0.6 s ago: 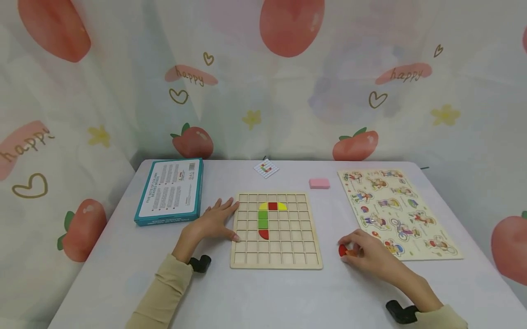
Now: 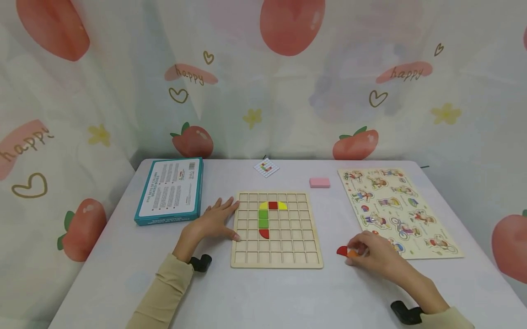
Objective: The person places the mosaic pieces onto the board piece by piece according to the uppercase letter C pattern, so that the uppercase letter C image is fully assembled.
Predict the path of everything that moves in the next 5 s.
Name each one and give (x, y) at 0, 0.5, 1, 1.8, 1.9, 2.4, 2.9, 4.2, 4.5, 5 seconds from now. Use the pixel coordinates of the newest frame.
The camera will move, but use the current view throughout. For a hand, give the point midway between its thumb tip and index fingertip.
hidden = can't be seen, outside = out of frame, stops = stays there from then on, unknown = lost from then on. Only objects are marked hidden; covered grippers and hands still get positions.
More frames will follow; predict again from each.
orange square mosaic piece: (352, 254) (352, 256) (352, 254) (329, 244) (326, 242) (313, 240) (294, 235) (275, 234) stops
right hand: (355, 255) (357, 256) (357, 253) (339, 242) (335, 241) (324, 238) (306, 235) (287, 233) stops

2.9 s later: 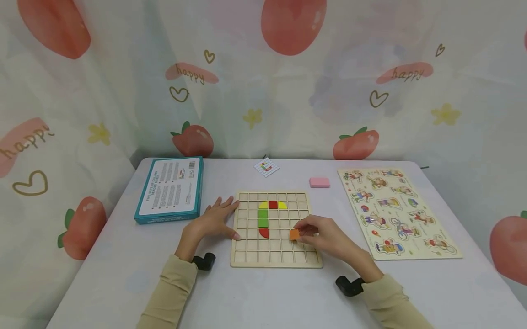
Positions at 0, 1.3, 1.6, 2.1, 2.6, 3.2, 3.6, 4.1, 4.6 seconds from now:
orange square mosaic piece: (294, 235) (275, 233) stops
right hand: (306, 234) (287, 233) (288, 233) (287, 233) (287, 233) (307, 234) (328, 236) (345, 247) (350, 253)

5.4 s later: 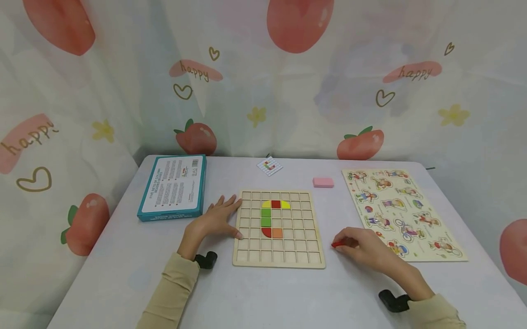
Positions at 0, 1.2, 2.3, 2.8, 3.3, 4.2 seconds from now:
red quarter-circle mosaic piece: (337, 244) (317, 235) (300, 227) (302, 223) (297, 226) (287, 233)
right hand: (344, 245) (325, 236) (308, 227) (307, 225) (304, 228) (295, 231)

